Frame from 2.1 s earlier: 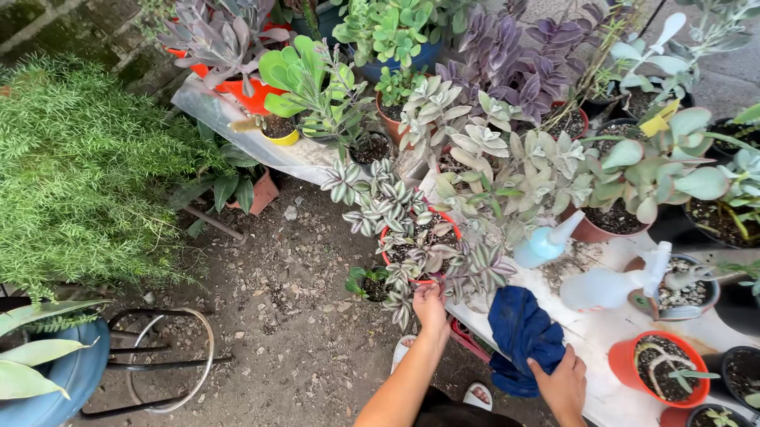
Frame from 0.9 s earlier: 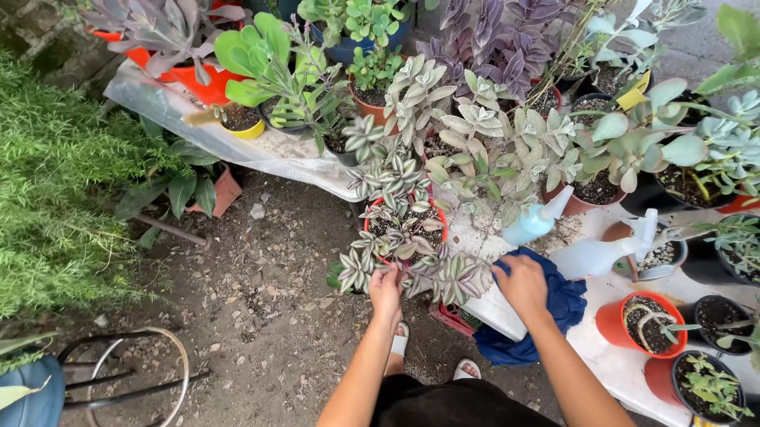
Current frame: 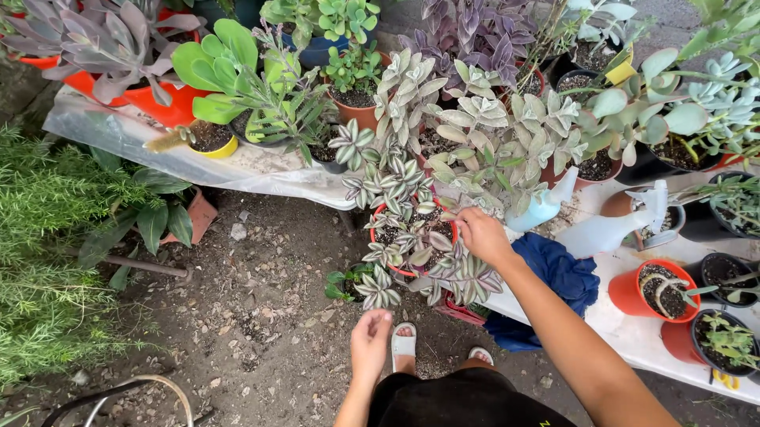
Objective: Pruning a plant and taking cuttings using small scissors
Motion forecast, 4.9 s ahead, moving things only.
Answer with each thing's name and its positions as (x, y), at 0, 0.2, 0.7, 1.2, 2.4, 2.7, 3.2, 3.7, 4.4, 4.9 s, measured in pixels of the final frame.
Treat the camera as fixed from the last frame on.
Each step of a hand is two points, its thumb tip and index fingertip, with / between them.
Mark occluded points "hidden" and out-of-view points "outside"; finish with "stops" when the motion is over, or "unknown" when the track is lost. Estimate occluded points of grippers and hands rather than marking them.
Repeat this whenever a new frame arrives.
small purple tradescantia cutting: hidden (451, 222) (445, 223) (443, 211) (450, 196) (451, 211) (448, 222) (438, 234) (446, 227) (458, 229)
left hand: (389, 317)/(392, 315) (402, 289)/(404, 284) (421, 243)/(413, 217) (417, 221)/(423, 206) (444, 220)/(437, 207) (435, 215)/(432, 205) (429, 255)/(428, 234) (422, 254)/(420, 237) (429, 240)/(432, 241) (435, 245)/(435, 243)
right hand: (458, 220)/(458, 223) (458, 226)/(457, 226) (464, 227)/(454, 213) (468, 223)/(461, 187) (442, 221)/(443, 211) (447, 219)/(451, 214) (449, 222)/(449, 226) (441, 240)/(440, 244) (451, 231)/(453, 232) (462, 238)/(463, 239)

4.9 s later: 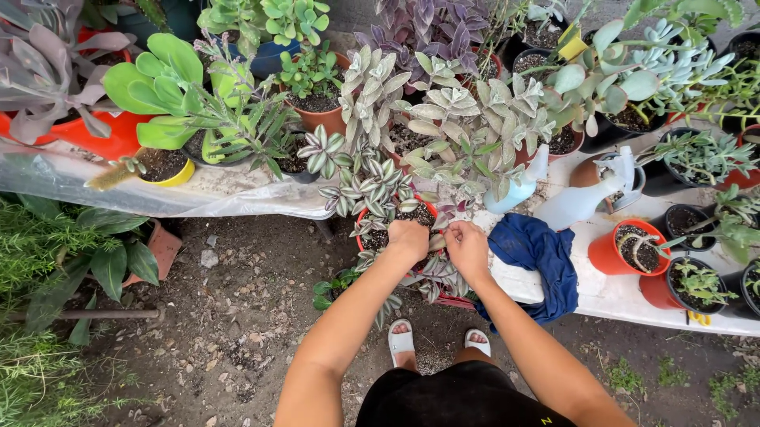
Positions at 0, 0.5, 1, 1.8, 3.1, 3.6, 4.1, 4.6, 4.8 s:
small purple tradescantia cutting: (442, 223) (440, 221) (439, 219) (429, 218) (425, 215) stops
left hand: (422, 242)/(420, 240) (415, 246)/(419, 242) (419, 251)/(422, 227) (415, 247)/(414, 242) (416, 267)/(409, 259) (417, 272)/(420, 239) (420, 272)/(417, 231) (428, 262)/(425, 240) (431, 261)/(424, 245)
right hand: (448, 231)/(449, 232) (442, 229)/(443, 229) (442, 228)/(443, 229) (428, 230)/(430, 231) (430, 233)/(427, 238) (426, 235)/(428, 236) (424, 236)/(424, 234) (428, 232)/(432, 230) (423, 229)/(444, 220)

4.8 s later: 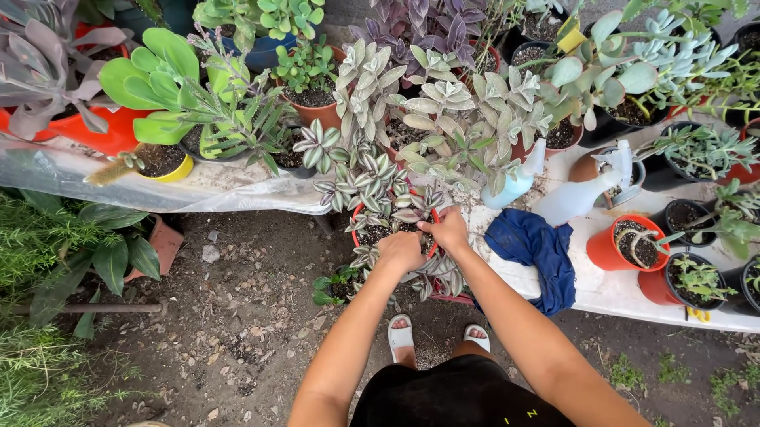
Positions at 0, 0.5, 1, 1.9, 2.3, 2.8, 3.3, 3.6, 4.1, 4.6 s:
left hand: (426, 258)/(420, 241) (428, 255)/(420, 234) (423, 246)/(418, 235) (421, 245)/(419, 237) (429, 258)/(403, 241) (432, 260)/(412, 230) (428, 254)/(419, 237) (420, 252)/(419, 253) (421, 265)/(420, 261) (423, 261)/(424, 254)
right hand: (419, 225)/(441, 217) (419, 226)/(436, 219) (424, 239)/(429, 230) stops

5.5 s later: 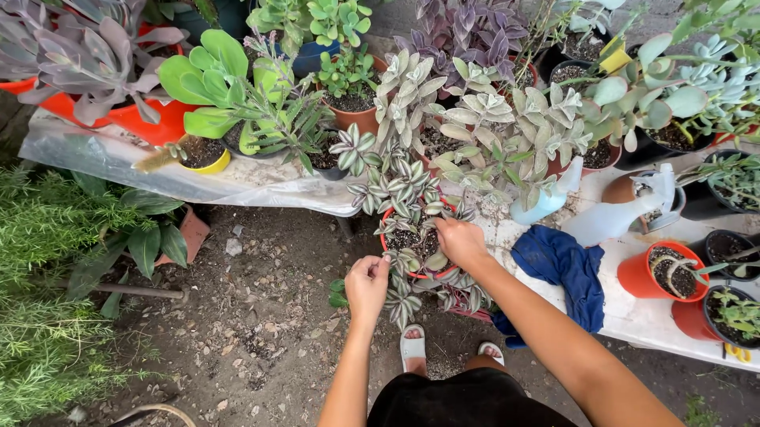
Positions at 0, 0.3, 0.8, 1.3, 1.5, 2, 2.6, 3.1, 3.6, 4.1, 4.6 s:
left hand: (385, 261)/(384, 270) (391, 254)/(389, 263) (432, 232)/(429, 234) (427, 216)/(422, 223) (425, 217)/(424, 221) (421, 221)/(423, 222) (423, 216)/(423, 220) (424, 216)/(422, 217) (423, 215)/(424, 218) (426, 201)/(428, 208) (418, 198)/(423, 201)
right hand: (440, 233)/(436, 225) (443, 237)/(444, 233) (436, 228)/(448, 228) (441, 224)/(449, 230) (443, 227)/(448, 231) (442, 234)/(441, 230) (422, 204)/(426, 201) (428, 200)/(429, 204) (440, 218)/(447, 224) (449, 231)/(444, 231) (436, 201)/(428, 200)

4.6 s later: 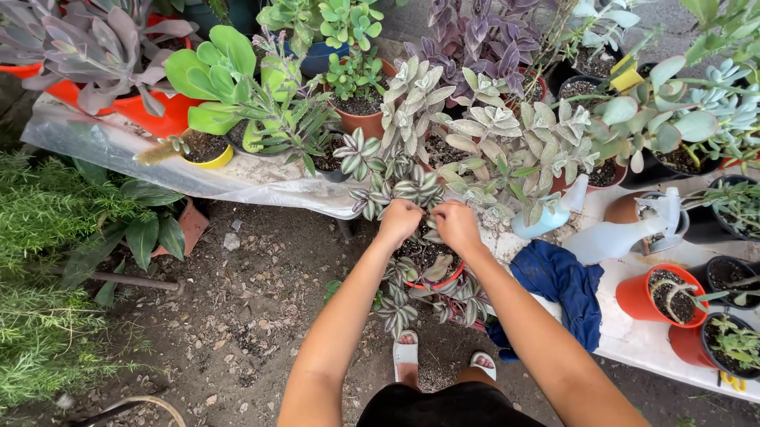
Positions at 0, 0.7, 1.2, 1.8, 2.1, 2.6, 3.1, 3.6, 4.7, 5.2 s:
left hand: (418, 211)/(423, 215) (417, 226)/(421, 220) (415, 222)/(416, 223) (414, 220)/(416, 222) (410, 217)/(411, 219) (289, 327)/(288, 321) (317, 290)/(318, 289) (408, 189)/(401, 176) (417, 221)/(415, 201) (398, 240)/(408, 234)
right hand: (436, 215)/(428, 213) (433, 260)/(432, 259) (440, 256)/(432, 253) (434, 230)/(433, 225) (432, 222)/(429, 221) (443, 220)/(426, 217) (427, 240)/(429, 245) (432, 294)/(426, 294) (420, 227)/(420, 224) (420, 218)/(420, 219)

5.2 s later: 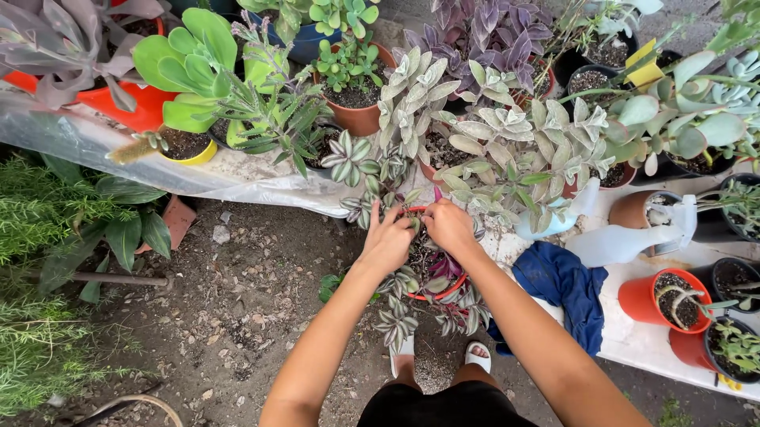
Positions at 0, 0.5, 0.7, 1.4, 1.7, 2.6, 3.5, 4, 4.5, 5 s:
left hand: (402, 244)/(412, 238) (412, 246)/(415, 211) (413, 243)/(412, 227) (413, 230)/(415, 218) (405, 220)/(418, 207) (393, 221)/(387, 221) (395, 231)/(381, 207) (391, 246)/(401, 221) (418, 203)/(397, 202) (399, 216)/(398, 205)
right hand: (424, 220)/(424, 220) (422, 223)/(417, 225) (425, 216)/(427, 213) (423, 223)/(425, 213) (406, 385)/(395, 365) (400, 206)/(401, 198) (412, 224)/(407, 217) (445, 247)/(434, 236) (437, 251)/(430, 246) (438, 247)/(431, 241)

